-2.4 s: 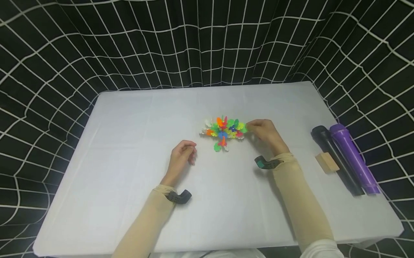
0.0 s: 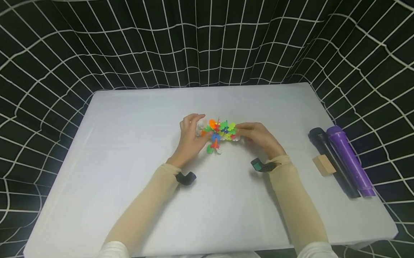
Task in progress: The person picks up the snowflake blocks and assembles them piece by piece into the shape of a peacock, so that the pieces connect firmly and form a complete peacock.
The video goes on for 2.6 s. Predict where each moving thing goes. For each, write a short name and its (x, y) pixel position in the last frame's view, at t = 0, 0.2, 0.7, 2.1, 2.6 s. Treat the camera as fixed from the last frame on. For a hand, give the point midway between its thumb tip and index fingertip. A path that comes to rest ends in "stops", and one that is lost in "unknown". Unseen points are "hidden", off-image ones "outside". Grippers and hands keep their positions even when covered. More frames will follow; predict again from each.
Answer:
left hand: (213, 125) (224, 127) (228, 131) (195, 127) (202, 140)

